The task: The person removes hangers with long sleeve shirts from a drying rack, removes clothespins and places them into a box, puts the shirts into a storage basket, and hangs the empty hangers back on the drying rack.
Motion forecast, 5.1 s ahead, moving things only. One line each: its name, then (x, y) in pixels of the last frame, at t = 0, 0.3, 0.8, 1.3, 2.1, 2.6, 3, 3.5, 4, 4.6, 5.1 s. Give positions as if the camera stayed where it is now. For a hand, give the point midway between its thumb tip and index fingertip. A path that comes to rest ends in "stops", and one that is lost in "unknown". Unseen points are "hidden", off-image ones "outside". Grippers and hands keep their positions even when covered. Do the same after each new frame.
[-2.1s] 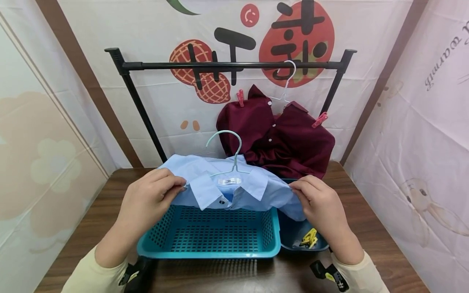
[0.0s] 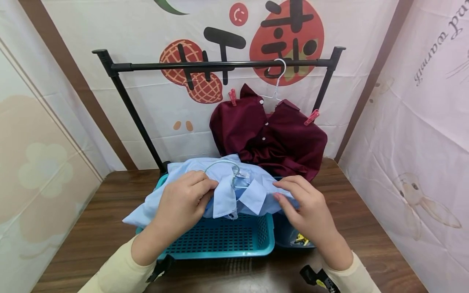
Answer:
light blue shirt: (229, 189) (226, 185) (227, 187) (223, 187) (223, 189) (224, 187) (224, 187) (221, 186) (219, 185) stops
mint green wire hanger: (234, 182) (239, 188) (241, 192) (230, 186) (211, 177) (203, 172) (199, 171) (189, 168) (186, 167) (184, 165) (184, 164)
left hand: (207, 188) (212, 192) (214, 193) (201, 186) (182, 176) (175, 173) (172, 172) (164, 171) (161, 170) (159, 168) (160, 166)
right hand: (264, 191) (250, 198) (251, 200) (256, 196) (266, 191) (272, 189) (275, 190) (275, 191) (273, 195) (269, 201) (264, 204)

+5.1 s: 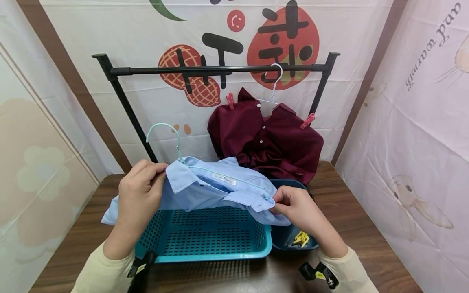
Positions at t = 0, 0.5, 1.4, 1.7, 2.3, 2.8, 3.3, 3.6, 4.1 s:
light blue shirt: (215, 186) (216, 186) (221, 194) (223, 194) (223, 196) stops
mint green wire hanger: (182, 166) (185, 165) (200, 170) (203, 173) (213, 182) (217, 186) (218, 188) stops
left hand: (159, 168) (161, 168) (171, 171) (174, 174) (183, 179) (187, 182) (189, 184) (190, 185) (190, 188)
right hand: (262, 206) (257, 207) (234, 229) (240, 231) (272, 199) (264, 198) (259, 200) (257, 201) (261, 199)

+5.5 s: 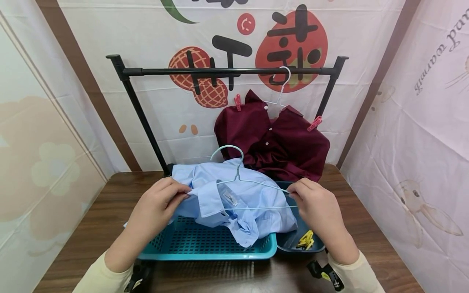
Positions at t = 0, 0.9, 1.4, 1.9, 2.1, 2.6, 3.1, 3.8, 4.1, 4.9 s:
light blue shirt: (230, 199) (228, 200) (225, 200) (223, 201) (223, 201) (222, 203) stops
mint green wire hanger: (238, 189) (244, 186) (249, 183) (255, 181) (258, 179) (272, 168) stops
left hand: (180, 194) (164, 199) (158, 200) (153, 201) (152, 201) (153, 204) (163, 213) (166, 233) (168, 232) (160, 177)
right hand: (281, 193) (286, 190) (289, 189) (296, 186) (300, 185) (311, 181) stops

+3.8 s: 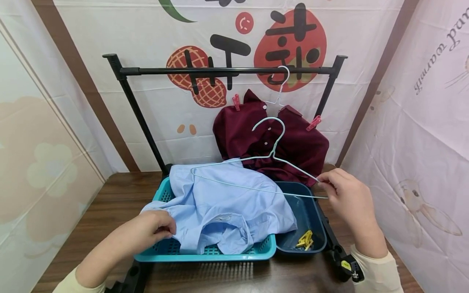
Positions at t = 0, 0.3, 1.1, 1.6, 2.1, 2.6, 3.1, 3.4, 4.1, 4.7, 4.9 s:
mint green wire hanger: (270, 168) (270, 168) (270, 168) (268, 168) (269, 167) (269, 168) (269, 167) (268, 166) (264, 153) (248, 120) (238, 114)
left hand: (164, 234) (165, 233) (158, 178) (145, 150) (130, 132) (131, 121) (134, 119) (136, 122) (137, 126) stops
right hand: (310, 182) (310, 182) (309, 182) (309, 182) (310, 182) (310, 182) (310, 181) (310, 181) (304, 166) (291, 133) (282, 125)

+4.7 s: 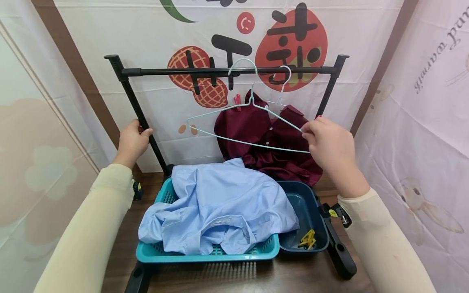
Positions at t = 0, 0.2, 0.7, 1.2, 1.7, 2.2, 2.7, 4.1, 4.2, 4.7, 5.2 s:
mint green wire hanger: (250, 120) (240, 114) (222, 104) (208, 100) (190, 108) (183, 118) stops
left hand: (140, 128) (140, 129) (140, 131) (141, 133) (142, 134) (143, 135) (143, 137) (145, 140) stops
right hand: (293, 133) (285, 125) (266, 111) (248, 108) (230, 114) (221, 126) (215, 131) (257, 132) (260, 138) (272, 168) (277, 181)

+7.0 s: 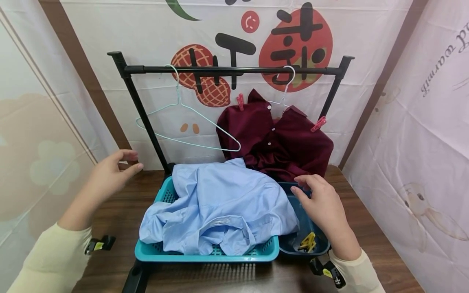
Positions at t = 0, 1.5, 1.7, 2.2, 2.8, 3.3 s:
light blue shirt: (222, 208) (221, 207) (222, 207) (221, 207) (217, 206) (208, 206)
left hand: (131, 158) (160, 216) (162, 216) (174, 225) (175, 234) (173, 232)
right hand: (284, 185) (269, 203) (267, 204) (264, 209) (257, 184) (212, 196)

